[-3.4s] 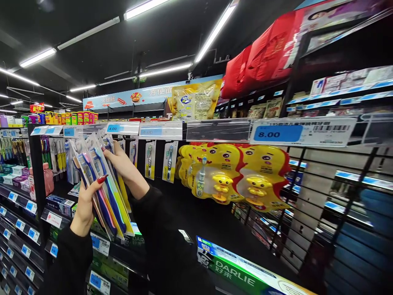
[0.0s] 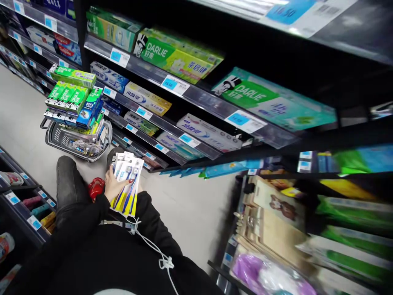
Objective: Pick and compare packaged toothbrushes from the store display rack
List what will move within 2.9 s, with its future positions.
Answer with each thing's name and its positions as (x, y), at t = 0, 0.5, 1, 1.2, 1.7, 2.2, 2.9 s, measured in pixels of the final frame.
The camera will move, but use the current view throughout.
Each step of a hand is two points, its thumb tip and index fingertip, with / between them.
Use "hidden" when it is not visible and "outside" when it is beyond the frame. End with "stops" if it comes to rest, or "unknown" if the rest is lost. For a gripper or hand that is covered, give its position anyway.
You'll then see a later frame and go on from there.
bunch of packaged toothbrushes: (126, 184) (123, 185) (119, 184) (119, 182) (112, 177) (108, 174) (108, 178)
packaged pink toothbrush: hidden hidden hidden hidden (116, 175) (117, 174) (123, 171)
left hand: (130, 180)/(111, 166) (122, 180)/(108, 169) (120, 176)/(111, 169) (120, 176)/(116, 168) (111, 168)/(113, 164) (106, 168)/(113, 168) (102, 168)/(111, 170)

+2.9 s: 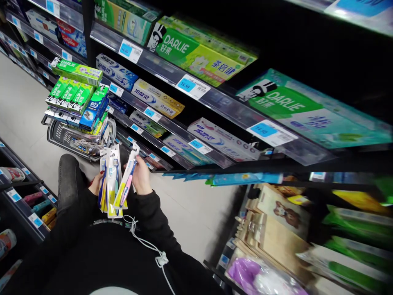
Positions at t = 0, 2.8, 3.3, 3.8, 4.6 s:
bunch of packaged toothbrushes: (111, 182) hidden hidden (102, 187) (102, 183)

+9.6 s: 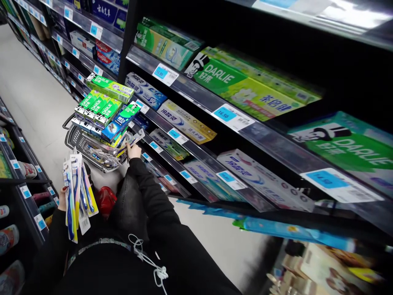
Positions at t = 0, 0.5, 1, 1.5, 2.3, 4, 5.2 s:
bunch of packaged toothbrushes: (77, 195) (79, 198) (95, 190) (108, 200) (99, 191) (77, 181) (112, 190)
white and yellow toothbrush pack: hidden hidden hidden (120, 206) (172, 201) (99, 158) hidden
left hand: (67, 184)/(69, 187) (69, 191)/(68, 188) (88, 185)/(89, 182) (112, 193)/(114, 185) (97, 187)/(99, 182) (74, 178)/(74, 174) (115, 187)/(114, 178)

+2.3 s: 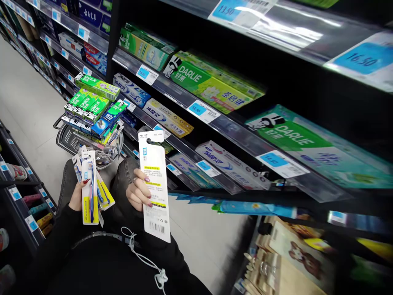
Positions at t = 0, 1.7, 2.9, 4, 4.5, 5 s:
bunch of packaged toothbrushes: (91, 185) (69, 177) (103, 182) stops
white and yellow toothbrush pack: (155, 185) (91, 155) hidden hidden hidden hidden
packaged pink and purple toothbrush: hidden hidden (128, 180) (152, 192) (155, 191) (154, 186)
left hand: (89, 181)/(91, 177) (66, 174)/(66, 171) (106, 179)/(105, 172) (100, 178)/(99, 171) stops
right hand: (149, 170)/(139, 181) (84, 160)/(85, 164) (127, 178)/(125, 179) (148, 179)/(142, 189) (155, 179)/(145, 190) (148, 171)/(147, 177)

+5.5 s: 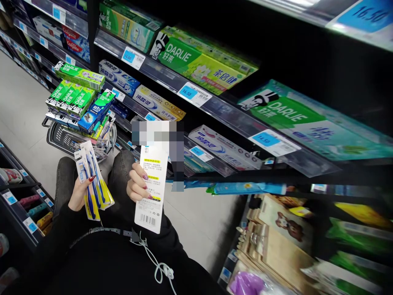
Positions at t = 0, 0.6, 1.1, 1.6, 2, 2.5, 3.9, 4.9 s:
bunch of packaged toothbrushes: (93, 180) (92, 180) (58, 180) (59, 183) (64, 181) (74, 179) hidden (89, 184)
packaged pink and purple toothbrush: (152, 179) (134, 178) (106, 147) (88, 148) (87, 151) hidden hidden hidden
white and yellow toothbrush pack: hidden hidden hidden hidden hidden hidden (99, 186) (136, 174)
left hand: (92, 177)/(91, 169) (91, 177)/(90, 169) (57, 178)/(57, 172) (53, 181)/(53, 175) (59, 178)/(59, 172) (73, 177)/(72, 170) unknown
right hand: (149, 167)/(140, 177) (136, 168)/(135, 172) (106, 157)/(107, 158) (81, 152)/(81, 151) (83, 155)/(83, 153) unknown

